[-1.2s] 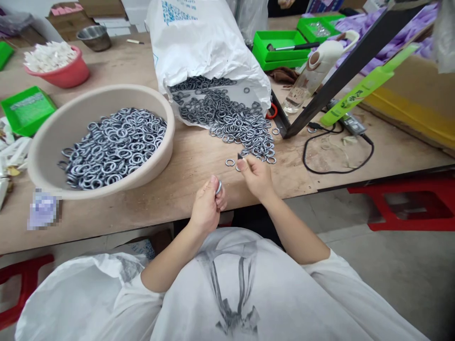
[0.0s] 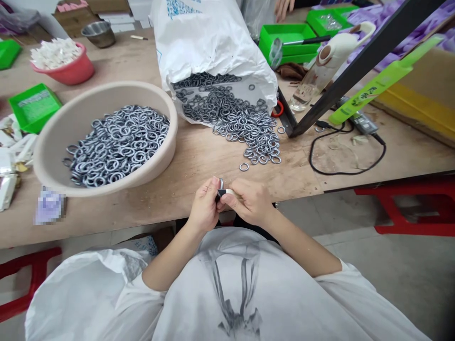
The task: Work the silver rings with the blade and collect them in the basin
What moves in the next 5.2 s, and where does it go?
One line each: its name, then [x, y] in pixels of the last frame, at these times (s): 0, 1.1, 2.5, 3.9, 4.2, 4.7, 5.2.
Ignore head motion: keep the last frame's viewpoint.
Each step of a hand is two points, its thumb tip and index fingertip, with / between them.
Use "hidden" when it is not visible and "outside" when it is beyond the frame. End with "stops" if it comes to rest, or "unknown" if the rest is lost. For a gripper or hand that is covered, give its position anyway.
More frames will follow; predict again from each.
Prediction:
small blade with cream handle: [225, 192] [246, 160] [245, 151] [227, 178] [240, 155] [232, 169] [231, 182]
bunch of silver rings: [218, 196] [213, 189] [209, 188] [219, 191] stops
silver ring: hidden hidden [238, 158] [221, 179] hidden hidden hidden
silver ring: hidden hidden hidden [241, 155] [236, 165] [227, 184] [221, 183]
left hand: [221, 176]/[218, 193] [220, 175]/[221, 177] [217, 175]/[217, 179] [227, 176]/[221, 191] [224, 183]/[224, 185] [225, 174]/[227, 187] [222, 174]/[221, 191]
right hand: [222, 196]/[230, 202] [235, 163]/[234, 172] [236, 157]/[237, 158] [228, 173]/[235, 185] [239, 158]/[243, 156] [222, 175]/[225, 180] [228, 182]/[231, 191]

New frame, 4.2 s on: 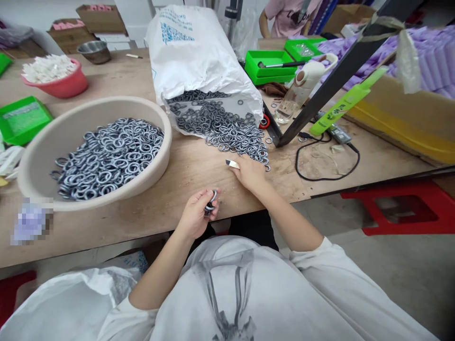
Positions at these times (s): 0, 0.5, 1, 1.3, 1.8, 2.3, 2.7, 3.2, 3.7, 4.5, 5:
small blade with cream handle: [232, 164] [225, 178] [224, 190] [222, 195] [241, 163] [234, 171] [231, 188] [223, 195] [232, 178] [231, 192] [231, 195]
bunch of silver rings: [210, 203] [215, 201] [212, 203] [213, 204] [207, 207] [214, 200] [217, 203] [215, 204] [221, 207] [221, 205] [220, 211]
silver ring: [229, 174] [220, 193] [214, 192] [217, 189] hidden hidden hidden hidden hidden hidden hidden
silver ring: hidden hidden hidden hidden hidden [227, 177] [222, 185] [217, 187] hidden hidden hidden
silver ring: hidden hidden hidden hidden hidden hidden [236, 170] [236, 170] [236, 170] [220, 191] [221, 200]
left hand: [217, 191]/[218, 193] [219, 183]/[221, 196] [215, 184]/[215, 200] [217, 185]/[216, 198] [212, 195]/[215, 206] [218, 181]/[220, 189] [223, 183]/[222, 193] [221, 187]/[217, 198] [226, 191]/[220, 207] [221, 186]/[221, 196] [220, 193]/[219, 207]
right hand: [232, 167]/[235, 165] [216, 184]/[218, 189] [221, 191]/[224, 199] [217, 199]/[231, 207] [234, 167]/[240, 166] [226, 172]/[225, 180] [220, 190]/[218, 187] [218, 199]/[226, 203] [228, 181]/[234, 190] [221, 192]/[223, 191] [219, 204]/[218, 193]

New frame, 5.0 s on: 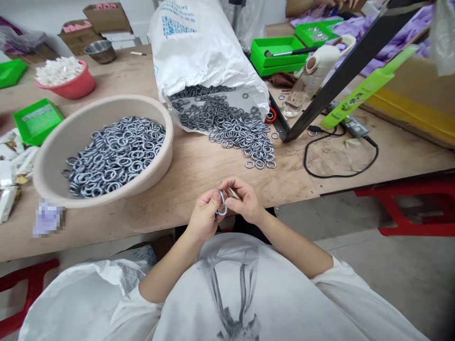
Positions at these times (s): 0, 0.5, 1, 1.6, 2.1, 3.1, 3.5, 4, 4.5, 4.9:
small blade with cream handle: [233, 193] [230, 201] [251, 165] [235, 189] [223, 200] hidden hidden [243, 173] [238, 174] [230, 183]
bunch of silver rings: [221, 209] [220, 209] [107, 163] hidden hidden hidden hidden hidden hidden hidden
silver ring: [250, 164] [250, 164] [237, 175] [222, 189] [219, 191] [214, 195] [198, 191] [211, 193] hidden hidden
silver ring: hidden hidden hidden hidden hidden hidden hidden [223, 179] [223, 179] [217, 187]
left hand: [221, 191]/[221, 205] [220, 190]/[219, 207] [128, 155]/[131, 154] [222, 184]/[224, 198] [221, 182]/[217, 199] [215, 189]/[217, 198] [201, 185]/[201, 184] [221, 187]/[221, 191] [221, 186]/[223, 186] [221, 186]/[220, 199]
right hand: [220, 202]/[220, 191] [223, 207]/[242, 212] [247, 168]/[250, 165] [226, 188]/[228, 188] [217, 203]/[229, 208] [252, 141]/[254, 147] [244, 146]/[244, 157] [238, 174]/[237, 174] [227, 178]/[231, 179] [220, 184]/[222, 184]

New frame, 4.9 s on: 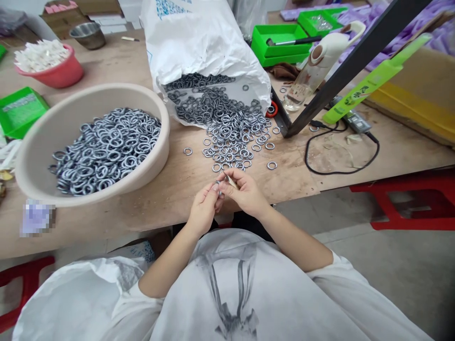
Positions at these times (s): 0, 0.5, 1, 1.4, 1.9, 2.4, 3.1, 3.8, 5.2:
small blade with cream handle: [230, 180] [225, 196] [225, 176] [224, 177] [219, 192] [222, 187] [225, 179] [226, 168] [223, 196]
bunch of silver rings: hidden [219, 194] [205, 201] [201, 194] [210, 199] [215, 201] [212, 198] [219, 215] [213, 201]
silver ring: hidden [223, 175] [218, 182] [215, 188] [211, 189] hidden hidden hidden hidden
silver ring: hidden [235, 174] [235, 174] [235, 174] [235, 174] [232, 174] [213, 186] hidden hidden
left hand: [221, 183]/[220, 197] [222, 188]/[215, 202] [209, 198]/[215, 199] [210, 184]/[211, 193] [212, 180]/[211, 201] [215, 190]/[212, 209] [212, 183]/[214, 195] [217, 197]/[215, 215] [216, 185]/[215, 196]
right hand: [220, 181]/[221, 181] [221, 200]/[237, 206] [221, 180]/[223, 176] [214, 178]/[218, 188] [218, 193]/[225, 200] [221, 169]/[227, 177] [212, 181]/[217, 187] [221, 175]/[228, 184] [218, 200]/[227, 201]

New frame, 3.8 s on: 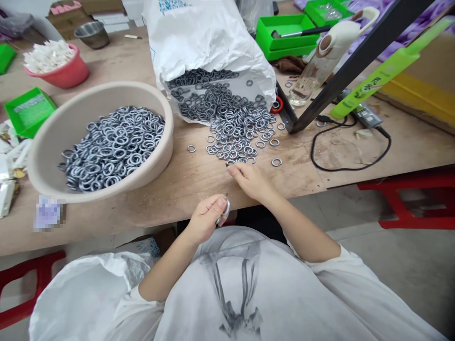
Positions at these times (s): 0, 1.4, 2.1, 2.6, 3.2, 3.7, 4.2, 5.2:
small blade with cream handle: [230, 165] [227, 192] [240, 167] [237, 176] [229, 168] [195, 147] [230, 172] [267, 160]
bunch of silver rings: [223, 211] [217, 198] [206, 197] [218, 194] [226, 206] [186, 198] [214, 198] [216, 197]
silver ring: hidden [239, 170] [228, 179] [220, 185] hidden hidden hidden hidden
silver ring: [191, 149] [191, 149] [191, 149] [191, 149] [191, 149] [190, 152] [217, 186] hidden
silver ring: [277, 162] [277, 162] [277, 162] [277, 162] [277, 162] [277, 162] [277, 162] [257, 166]
left hand: [222, 193]/[219, 211] [220, 181]/[219, 193] [212, 183]/[208, 192] [217, 180]/[220, 194] [223, 193]/[222, 209] [187, 187]/[186, 188] [218, 178]/[218, 195] [224, 184]/[225, 181]
right hand: [225, 172]/[232, 180] [223, 196]/[231, 198] [231, 171]/[234, 175] [228, 175]/[230, 183] [224, 170]/[232, 184] [194, 152]/[197, 154] [218, 177]/[224, 185] [252, 166]/[258, 167]

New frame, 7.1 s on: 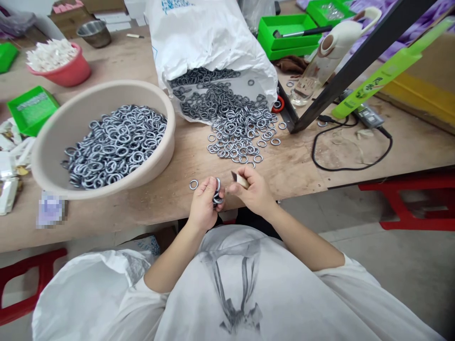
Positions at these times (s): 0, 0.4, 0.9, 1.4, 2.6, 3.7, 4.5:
small blade with cream handle: [240, 179] [226, 192] [231, 183] [237, 175] [241, 164] [260, 158] [241, 173]
silver ring: [250, 166] [250, 166] [249, 165] [225, 181] hidden hidden hidden
left hand: [219, 176]/[218, 189] [220, 177]/[217, 190] [225, 184]/[220, 198] [222, 178]/[223, 182] [214, 177]/[215, 184] [219, 183]/[222, 189] [222, 178]/[223, 190]
right hand: [224, 186]/[233, 185] [218, 196]/[230, 197] [245, 164]/[247, 173] [229, 175]/[230, 182] [229, 166]/[232, 174] [256, 160]/[258, 159] [235, 178]/[236, 185]

